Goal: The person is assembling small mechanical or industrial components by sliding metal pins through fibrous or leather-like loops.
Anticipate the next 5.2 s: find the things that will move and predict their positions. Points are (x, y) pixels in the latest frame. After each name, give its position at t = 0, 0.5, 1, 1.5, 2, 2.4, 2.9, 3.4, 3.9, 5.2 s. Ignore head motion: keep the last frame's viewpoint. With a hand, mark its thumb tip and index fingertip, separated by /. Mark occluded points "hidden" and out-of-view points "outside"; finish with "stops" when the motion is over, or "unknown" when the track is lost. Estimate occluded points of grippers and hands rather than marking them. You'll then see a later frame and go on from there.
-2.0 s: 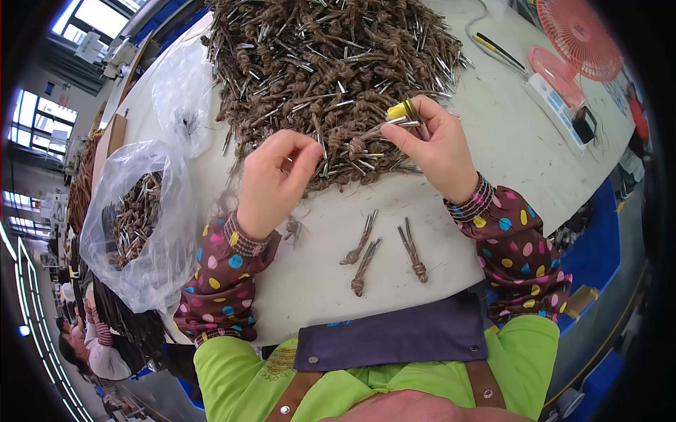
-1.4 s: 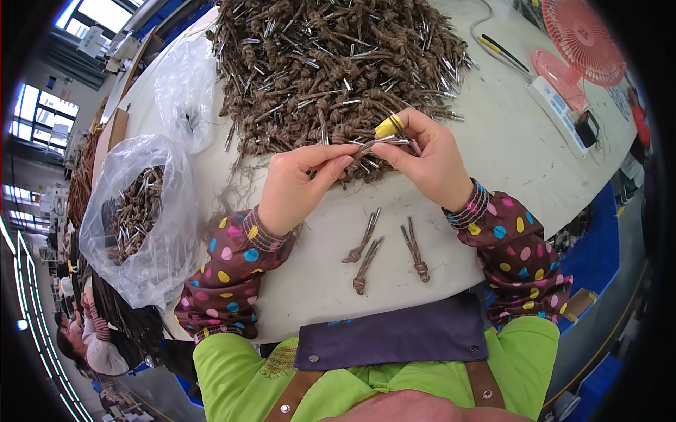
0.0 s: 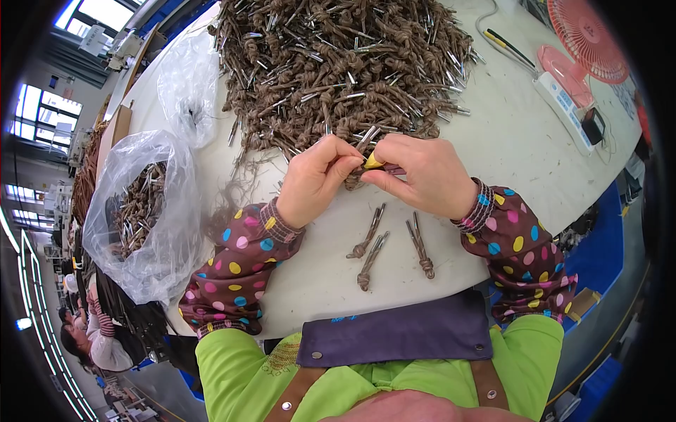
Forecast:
metal thread snips: (382, 169) (383, 150) (394, 142) (410, 115) (399, 144) (399, 136) (410, 138) (386, 162) (388, 164) (390, 155)
knotted brown cord with metal tips: (357, 160) (348, 167) (365, 153) (357, 134) (376, 152) (375, 160) (357, 156) (356, 156) (359, 157) (395, 250)
left hand: (354, 159)/(352, 156) (350, 152)/(351, 150) (358, 161)/(356, 116) (356, 160)/(338, 108) (367, 181)/(368, 139) (356, 171)/(360, 160) (349, 160)/(348, 155) (351, 164)/(349, 155) (353, 164)/(352, 156) (356, 150)/(356, 142)
right hand: (371, 178)/(384, 165) (371, 168)/(379, 149) (371, 148)/(374, 115) (386, 126)/(396, 95) (384, 146)/(381, 112) (381, 148)/(375, 116) (383, 141)/(387, 106) (376, 169)/(390, 158) (379, 172)/(392, 155) (368, 163)/(367, 139)

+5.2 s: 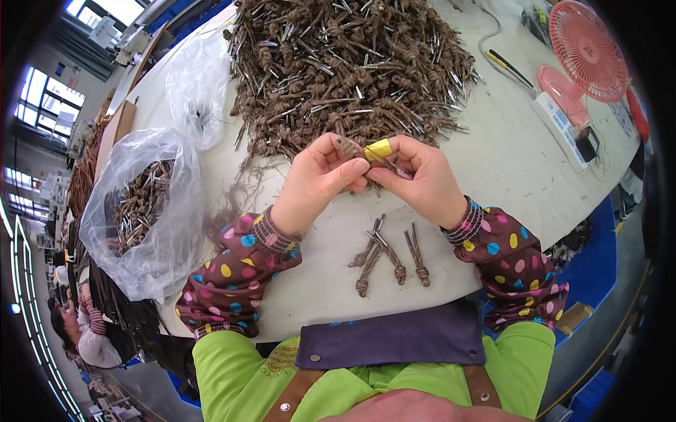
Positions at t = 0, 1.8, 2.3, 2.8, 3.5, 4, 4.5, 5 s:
metal thread snips: (393, 168) (373, 163) (392, 162) (398, 159) (384, 167) (384, 171) (399, 164) (397, 157)
knotted brown cord with metal tips: (355, 153) (363, 167) (365, 155) (376, 165) (374, 179) (367, 188) (365, 162) (365, 160)
left hand: (362, 161)/(362, 154) (351, 161)/(353, 157) (345, 147)/(349, 140) (341, 152)/(351, 148) (353, 163)/(356, 157) (353, 166)/(356, 161) (334, 147)/(341, 136) (349, 163)/(358, 148)
right hand: (372, 174)/(372, 151) (378, 172)/(397, 163) (375, 172)/(381, 149) (376, 161)/(376, 162) (377, 174)/(396, 162) (376, 176)/(392, 163) (380, 174)/(378, 168) (385, 165)/(390, 144)

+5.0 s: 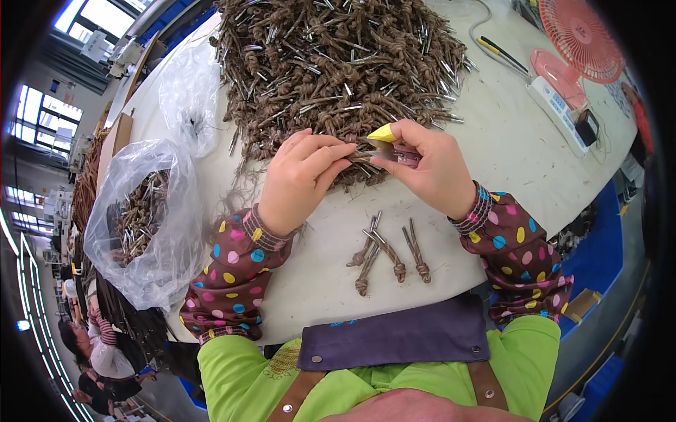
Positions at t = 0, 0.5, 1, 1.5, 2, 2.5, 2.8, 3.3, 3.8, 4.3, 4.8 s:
metal thread snips: (389, 153) (392, 150) (384, 161) (393, 161) (379, 168) (380, 173) (387, 167) (396, 150) (405, 134) (376, 170) (426, 117)
knotted brown cord with metal tips: (357, 157) (350, 157) (356, 157) (361, 189) (351, 168) (356, 167) (357, 172) (368, 172) (379, 172) (354, 163) (369, 157)
left hand: (341, 162)/(349, 146) (344, 160)/(336, 131) (336, 154)/(344, 142) (351, 178)/(357, 177) (344, 164)/(345, 161) (350, 172)/(351, 168) (350, 173)/(351, 164) (365, 191)/(345, 124) (362, 187)/(353, 130) (351, 166)/(347, 137) (361, 185)/(351, 152)
right hand: (377, 161)/(381, 140) (378, 158)/(380, 144) (380, 161)/(379, 144) (384, 161)/(378, 129) (370, 177)/(383, 162) (371, 181)/(386, 167) (370, 177)/(382, 164) (371, 174)/(361, 140) (390, 139)/(392, 116) (388, 167)/(371, 141) (420, 118)/(421, 93)

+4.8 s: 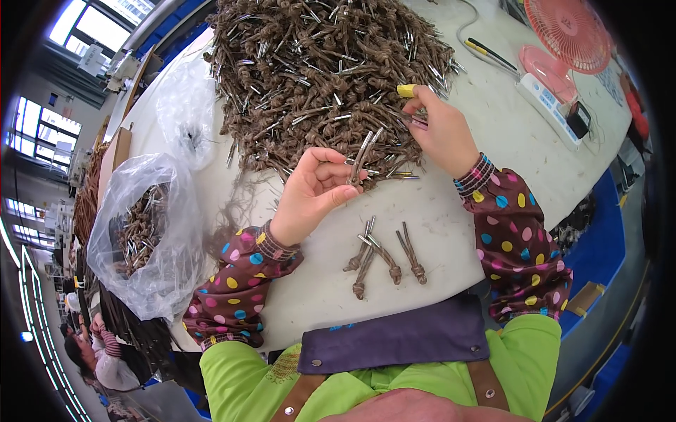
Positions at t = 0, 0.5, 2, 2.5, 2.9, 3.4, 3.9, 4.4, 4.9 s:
metal thread snips: (414, 121) (386, 152) (372, 173) (372, 171) (369, 172) (383, 159) (359, 191) (398, 141) (376, 167)
knotted brown cord with metal tips: (359, 164) (364, 168) (350, 174) (349, 176) (347, 175) (354, 164) (354, 174) (355, 157) (352, 175)
left hand: (353, 190)/(342, 159) (359, 193)/(348, 168) (329, 165)/(348, 186) (330, 165)/(351, 185) (330, 166)/(354, 186) (337, 172)/(357, 174) (344, 176)/(361, 172) (340, 174)/(359, 170) (365, 195)/(351, 178)
right hand: (408, 122)/(408, 98) (363, 160)/(366, 128) (368, 185)/(379, 167) (367, 179)/(377, 163) (367, 177)/(376, 164) (370, 163)/(368, 135) (375, 174)/(353, 152) (384, 137)/(392, 104) (357, 172)/(360, 128)

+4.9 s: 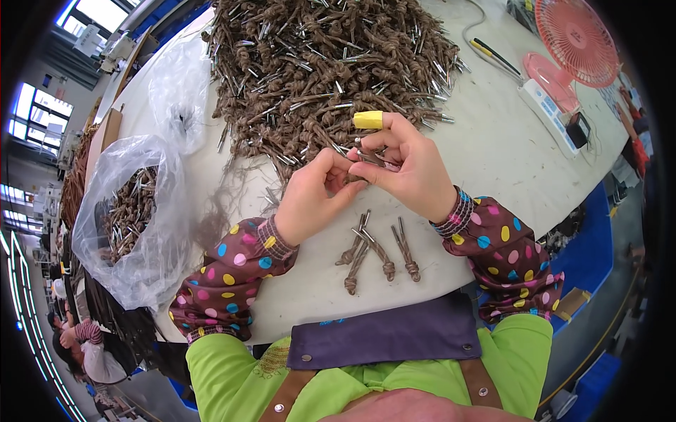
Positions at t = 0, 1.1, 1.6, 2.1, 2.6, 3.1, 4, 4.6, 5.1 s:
metal thread snips: (376, 160) (374, 160) (364, 176) (365, 178) (384, 150) (397, 134) (362, 159) (362, 162) (391, 140)
knotted brown cord with metal tips: (350, 167) (352, 179) (331, 171) (333, 172) (345, 180) (367, 158) (347, 162) (349, 165) (361, 166)
left hand: (361, 188)/(348, 170) (349, 178)/(350, 175) (329, 171)/(329, 168) (332, 174)/(331, 172) (339, 178)/(341, 177) (299, 140)/(303, 124) (342, 170)/(347, 153) (344, 173)/(347, 155) (349, 183)/(355, 163)
right hand: (356, 165)/(362, 119) (354, 152)/(360, 125) (354, 182)/(369, 173) (351, 186)/(368, 180) (362, 159)/(366, 144) (375, 141)/(373, 122) (369, 167)/(380, 153) (367, 166)/(382, 158) (373, 149)/(384, 132)

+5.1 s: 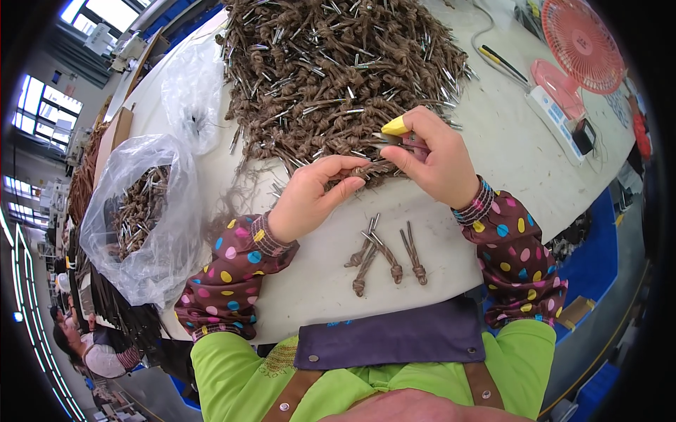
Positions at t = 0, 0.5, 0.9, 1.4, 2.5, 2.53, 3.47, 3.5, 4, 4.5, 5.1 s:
metal thread snips: (401, 145) (390, 162) (389, 159) (397, 152) (370, 163) (370, 163) (393, 154) (393, 153) (384, 157) (372, 171) (377, 177)
knotted brown cord with metal tips: (372, 169) (397, 255) stops
knotted brown cord with metal tips: hidden (349, 160) (359, 164) (354, 158) (356, 171) (356, 172) (368, 165) (368, 165) (376, 178) (352, 178) (355, 205)
left hand: (360, 186)/(366, 167) (337, 163)/(347, 142) (341, 168)/(350, 143) (338, 160)/(344, 138) (344, 167)/(342, 157) (344, 167)/(343, 157) (335, 147)/(337, 141) (339, 152)/(338, 138) (347, 170)/(349, 159) (348, 165)/(346, 161) (353, 171)/(348, 168)
right hand: (384, 152)/(395, 136) (382, 172)/(381, 143) (373, 171)/(370, 141) (383, 162)/(383, 138) (372, 173)/(388, 157) (373, 172)/(389, 160) (372, 166)/(374, 155) (372, 164)/(374, 155) (373, 166)/(371, 173) (368, 185)/(387, 166) (370, 185)/(385, 168)

